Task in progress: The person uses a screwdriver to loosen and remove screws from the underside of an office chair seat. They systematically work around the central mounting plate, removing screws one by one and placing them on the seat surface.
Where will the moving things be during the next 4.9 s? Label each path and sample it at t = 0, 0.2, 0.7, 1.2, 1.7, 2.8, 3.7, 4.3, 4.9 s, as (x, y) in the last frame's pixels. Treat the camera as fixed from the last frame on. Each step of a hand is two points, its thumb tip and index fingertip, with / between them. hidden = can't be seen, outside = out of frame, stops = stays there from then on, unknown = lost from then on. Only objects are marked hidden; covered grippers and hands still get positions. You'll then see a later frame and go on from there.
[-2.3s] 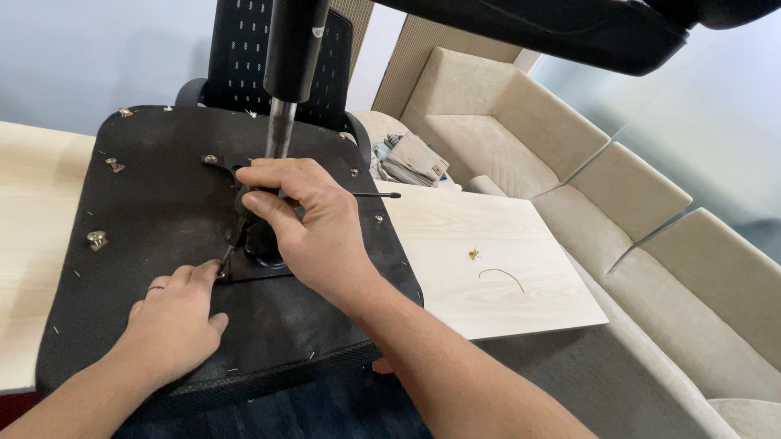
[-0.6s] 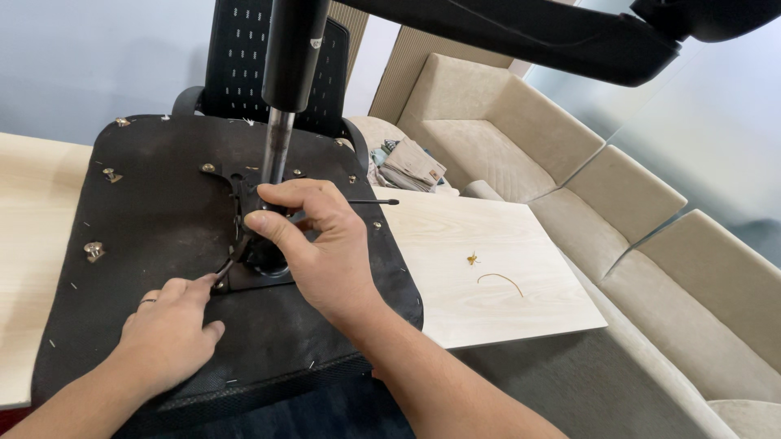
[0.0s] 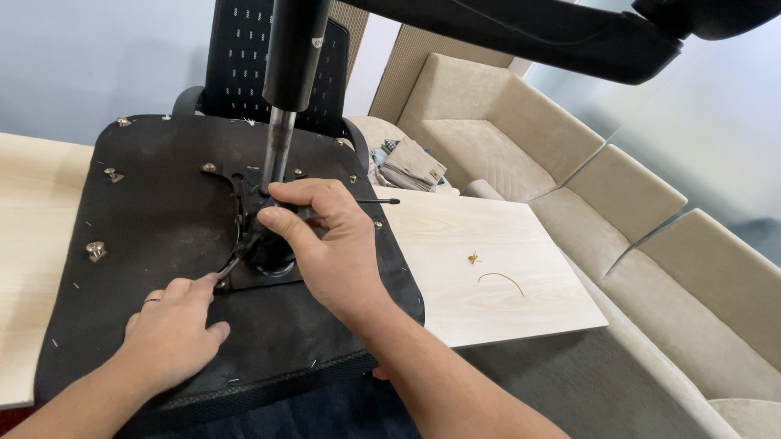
black-handled screwdriver: (251, 233) (254, 229) (257, 225) (248, 230) (245, 235) (218, 238) (230, 227) (234, 213) (233, 237)
left hand: (225, 328)/(211, 276) (224, 329)/(210, 279) (222, 329)/(207, 279) (224, 301)/(219, 263) (243, 265)/(234, 257) (236, 262)/(221, 234) (244, 254)/(220, 251) (246, 255)/(217, 241) (243, 257)/(232, 248)
right hand: (266, 214)/(270, 194) (276, 214)/(270, 181) (277, 214)/(270, 185) (260, 204)/(254, 177) (252, 212)/(254, 189) (227, 234)/(232, 200) (246, 211)/(239, 180) (221, 219)/(228, 185) (227, 218)/(226, 183)

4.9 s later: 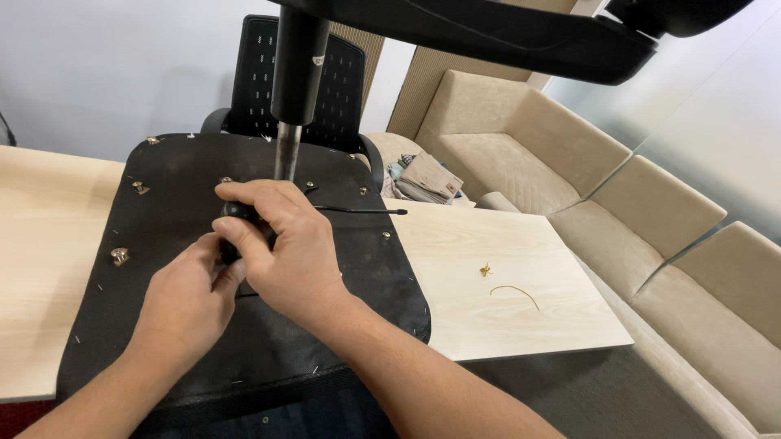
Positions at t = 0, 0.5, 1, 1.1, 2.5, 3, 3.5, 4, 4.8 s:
black-handled screwdriver: (232, 240) (231, 239) (238, 229) (242, 223) (233, 235) (229, 238) (230, 237) (239, 237) (236, 244)
left hand: (244, 261)/(236, 253) (247, 261)/(234, 252) (248, 252)/(238, 241) (249, 251)/(234, 241) (265, 251)/(242, 233) (262, 252)/(232, 244) (255, 258)/(221, 253) outside outside
right hand: (220, 220)/(220, 188) (227, 222)/(224, 192) (244, 204)/(230, 181) (252, 208)/(243, 181) (226, 214)/(226, 187) (225, 222)/(221, 198) (223, 226)/(224, 196) (239, 214)/(243, 184) (231, 220)/(231, 197)

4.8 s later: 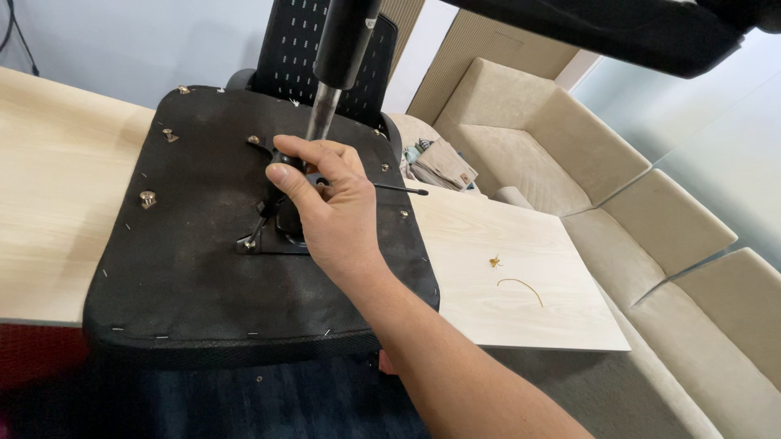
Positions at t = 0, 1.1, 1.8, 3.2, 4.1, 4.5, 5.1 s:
black-handled screwdriver: (272, 195) (273, 183) (260, 181) (286, 176) (285, 177) (281, 174) (279, 175)
left hand: (250, 436)/(241, 423) (260, 325)/(249, 328) (268, 217)/(260, 197) (283, 197)/(279, 178) (289, 205)/(273, 187) (286, 208)/(268, 197) (281, 210)/(266, 196)
right hand: (272, 171)/(272, 149) (281, 163)/(291, 137) (260, 155)/(262, 128) (297, 156)/(304, 128) (294, 155)/(304, 124) (288, 155)/(292, 120) (289, 166)/(292, 129)

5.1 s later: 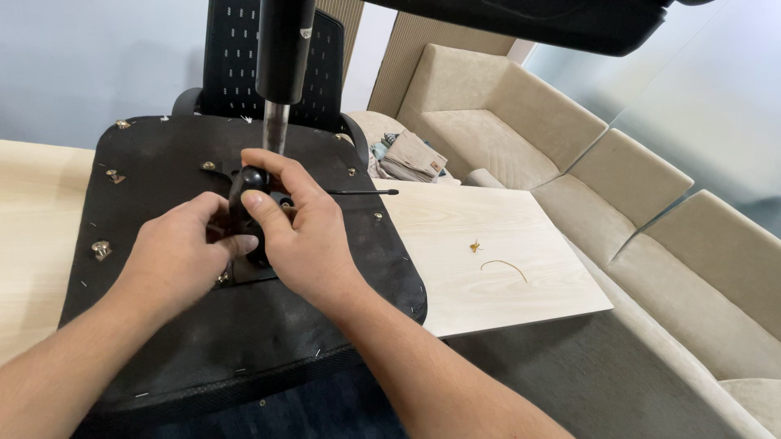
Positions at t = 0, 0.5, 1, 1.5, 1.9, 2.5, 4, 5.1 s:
black-handled screwdriver: (242, 207) (240, 212) (237, 212) (233, 212) (241, 213) (259, 203) (235, 204) (232, 204)
left hand: (252, 242)/(234, 229) (252, 243)/(233, 234) (254, 241)/(231, 226) (251, 236)/(228, 228) (252, 240)/(237, 226) (262, 234)/(252, 223) (245, 235)/(231, 223) (265, 236)/(244, 229)
right hand: (249, 198)/(245, 159) (246, 197)/(244, 160) (248, 198)/(241, 163) (247, 196)/(233, 161) (253, 192)/(240, 163) (276, 188)/(271, 159) (242, 185)/(238, 151) (234, 174)/(233, 151)

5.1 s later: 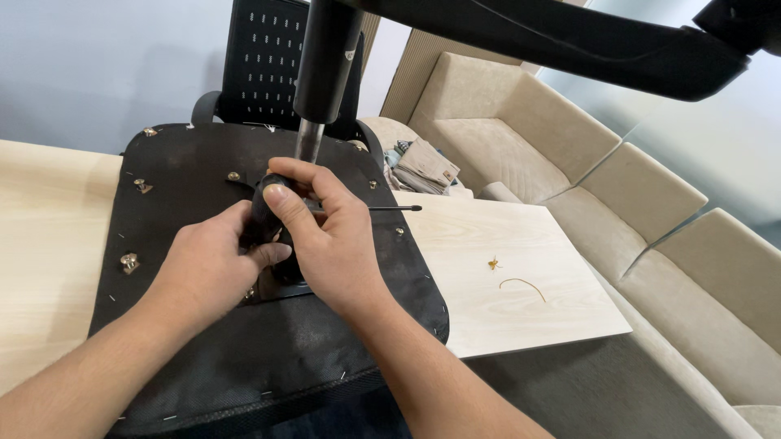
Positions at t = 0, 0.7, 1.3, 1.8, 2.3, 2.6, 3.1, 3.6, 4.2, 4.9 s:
black-handled screwdriver: (261, 217) (266, 225) (268, 222) (245, 237) (241, 241) (244, 233) (252, 241) stops
left hand: (290, 248)/(268, 240) (291, 251)/(256, 234) (246, 293)/(249, 276) (256, 297)/(244, 293) (254, 296)/(244, 289) (250, 296)/(235, 291) (253, 291)/(234, 294) (255, 298)/(240, 294) (257, 295)/(231, 296) (261, 295)/(233, 298)
right hand: (270, 190)/(268, 165) (266, 199)/(264, 170) (279, 188)/(274, 159) (243, 193)/(230, 163) (236, 207)/(226, 178) (266, 198)/(238, 177) (264, 222)/(253, 191) (267, 226)/(260, 186) (288, 222)/(276, 199) (287, 224)/(270, 186)

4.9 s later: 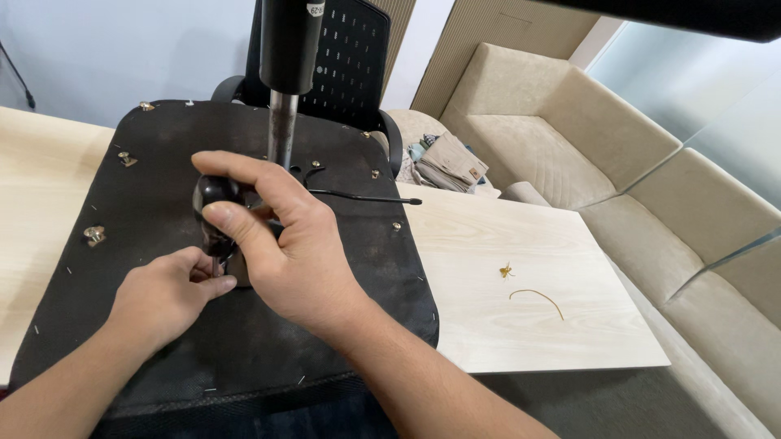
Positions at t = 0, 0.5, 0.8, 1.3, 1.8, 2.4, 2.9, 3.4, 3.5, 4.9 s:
black-handled screwdriver: (217, 228) (219, 227) (230, 219) (231, 215) (234, 217) (232, 214) (234, 211) (225, 210) (223, 214) (238, 211)
left hand: (234, 285)/(209, 285) (224, 286)/(219, 278) (216, 288)/(214, 271) (215, 279)/(204, 272) (215, 279)/(204, 280) (218, 285)/(207, 275) (218, 276)/(199, 276) (217, 283)/(203, 276) stops
right hand: (212, 207)/(199, 163) (215, 218)/(203, 183) (215, 222)/(213, 184) (244, 216)/(228, 174) (223, 215)/(228, 180) (231, 212)/(231, 155) (237, 213)/(241, 156) (224, 211)/(221, 158) (219, 215)/(220, 160) (252, 209)/(256, 156)

